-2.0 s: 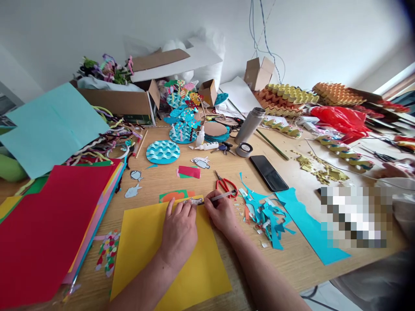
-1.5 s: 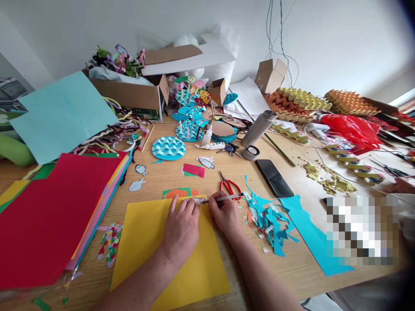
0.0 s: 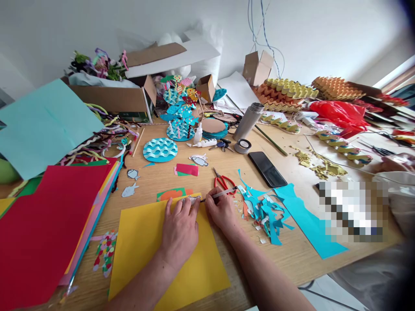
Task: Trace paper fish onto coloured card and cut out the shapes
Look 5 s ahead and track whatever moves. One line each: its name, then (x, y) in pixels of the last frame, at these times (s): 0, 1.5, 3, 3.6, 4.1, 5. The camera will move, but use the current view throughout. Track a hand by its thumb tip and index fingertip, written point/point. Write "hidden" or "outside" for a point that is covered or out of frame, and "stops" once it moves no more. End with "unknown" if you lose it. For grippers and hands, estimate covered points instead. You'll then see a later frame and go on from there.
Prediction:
pen: (220, 194) (223, 191) (220, 194) (208, 204) stops
white paper fish template: (193, 200) (192, 200) (194, 199) (187, 202) stops
left hand: (191, 217)/(199, 199) (191, 218)/(200, 200) (188, 217)/(196, 196) (171, 218)/(186, 188) (170, 215)/(185, 191) (172, 215)/(188, 199)
right hand: (208, 197)/(209, 201) (212, 195)/(212, 199) (212, 192)/(210, 194) (193, 207)/(194, 208) (191, 210)/(188, 209) (194, 208)/(193, 210)

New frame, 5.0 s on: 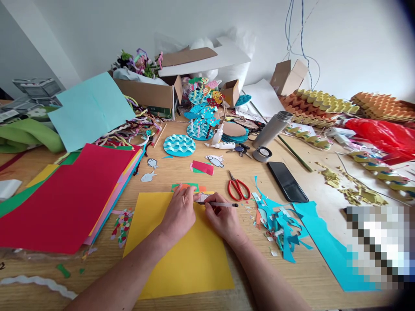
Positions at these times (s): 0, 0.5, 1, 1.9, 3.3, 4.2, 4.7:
left hand: (185, 206)/(201, 194) (187, 206)/(200, 196) (191, 202)/(201, 195) (193, 201)/(202, 197) (189, 204)/(205, 200) stops
right hand: (207, 204)/(205, 206) (206, 205)/(206, 206) (207, 205)/(207, 207) (209, 205)/(210, 206) (211, 203)/(212, 205) stops

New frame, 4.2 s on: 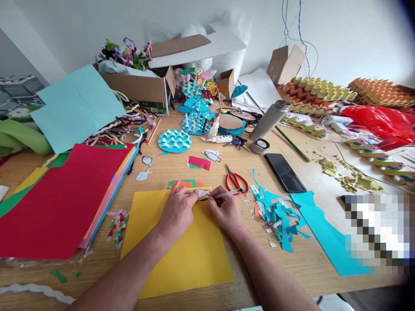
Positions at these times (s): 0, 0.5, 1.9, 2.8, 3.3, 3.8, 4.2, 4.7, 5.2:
pen: (222, 195) (222, 195) (222, 194) (223, 195) (223, 195) (228, 200) (214, 198) stops
left hand: (186, 201)/(203, 195) (187, 201)/(203, 195) (186, 201)/(202, 195) (187, 201)/(202, 194) (187, 202)/(202, 195) (187, 202)/(204, 195) (187, 203)/(206, 194) (193, 207)/(207, 195) (194, 210)/(201, 201)
right hand: (209, 199)/(211, 201) (210, 198)/(211, 200) (209, 197)/(209, 199) (210, 198)/(211, 200) (210, 198)/(211, 201) (216, 190)/(211, 185) (212, 194)/(205, 195) (212, 193)/(206, 194) (211, 190)/(204, 192)

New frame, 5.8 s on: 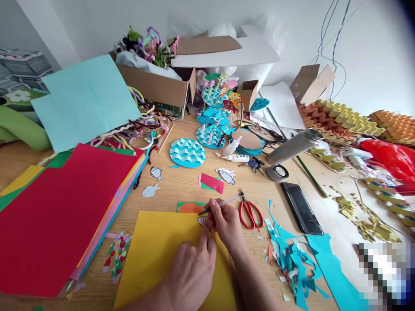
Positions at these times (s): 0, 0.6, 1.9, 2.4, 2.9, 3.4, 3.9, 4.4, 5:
pen: (220, 204) (219, 204) (216, 206) (215, 206) (215, 207) (215, 206) (255, 214) (243, 220) (228, 216)
left hand: (202, 257)/(209, 244) (202, 256)/(211, 232) (204, 258)/(211, 239) (204, 257)/(210, 239) (204, 256)/(209, 238) (203, 256)/(210, 238) (201, 260)/(207, 245) (201, 256)/(207, 240) (201, 256)/(208, 240)
right hand: (211, 199)/(205, 210) (208, 202)/(209, 218) (203, 207)/(201, 217) (202, 208)/(201, 219) (203, 209)/(203, 221) (203, 210)/(205, 222) (242, 205)/(229, 204) (234, 213)/(229, 212) (225, 226)/(223, 223)

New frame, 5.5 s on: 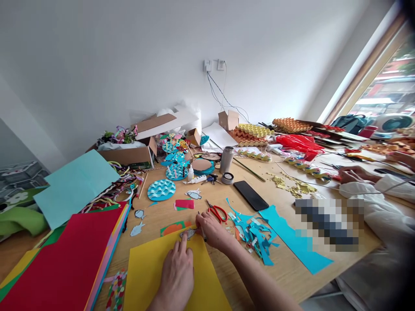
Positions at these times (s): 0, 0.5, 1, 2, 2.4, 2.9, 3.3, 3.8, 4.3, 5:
pen: (203, 225) (221, 213) (208, 201) (220, 197) stops
white paper fish template: (188, 233) (203, 207) (197, 195) stops
yellow card sheet: (171, 284) (171, 284) (171, 284) (171, 284) (171, 284) (171, 284) (171, 284) (171, 284) (171, 284) (191, 214)
red-handled scissors: (216, 212) (216, 212) (216, 212) (213, 213) (212, 214) (195, 220) (193, 220) (194, 218) (194, 220) (238, 192)
left hand: (183, 260)/(189, 256) (181, 263)/(189, 261) (184, 261)/(191, 260) (186, 261)/(191, 262) (186, 263)/(190, 264) (186, 266)/(190, 264) (183, 268)/(190, 266) (183, 269)/(189, 264) (186, 269)/(190, 263) (171, 260)/(177, 280)
right hand: (199, 232)/(198, 230) (213, 211)/(215, 214) (204, 192)/(203, 192) (217, 212)/(218, 213) (206, 218)/(211, 219) (196, 222)/(196, 222) (194, 221)/(195, 223) (195, 227)/(197, 222) (197, 228)/(197, 224) (219, 196)/(230, 195)

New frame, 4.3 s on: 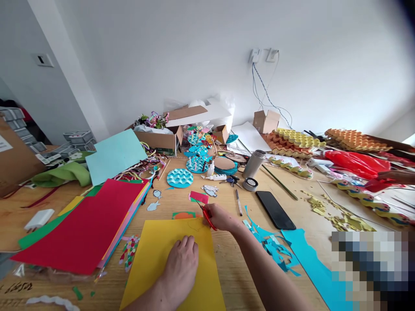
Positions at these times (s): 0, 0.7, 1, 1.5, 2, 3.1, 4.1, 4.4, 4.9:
yellow card sheet: (176, 269) (207, 208) (204, 216) (175, 174) (173, 167) (180, 171) (186, 174) stops
red-handled scissors: (206, 214) (272, 200) (277, 217) (251, 212) (229, 209) (219, 223) stops
left hand: (190, 256)/(195, 253) (179, 242)/(181, 263) (173, 212)/(194, 216) (170, 182)/(168, 173) (165, 175)/(162, 165) (170, 177)/(167, 164) (175, 179)/(172, 167) stops
right hand: (208, 223)/(208, 219) (243, 198)/(255, 201) (250, 210)/(260, 217) (242, 203)/(235, 207) (218, 199)/(214, 211) (206, 216)/(208, 226) (209, 211)/(210, 225) (208, 212)/(211, 225) (206, 213)/(212, 225)

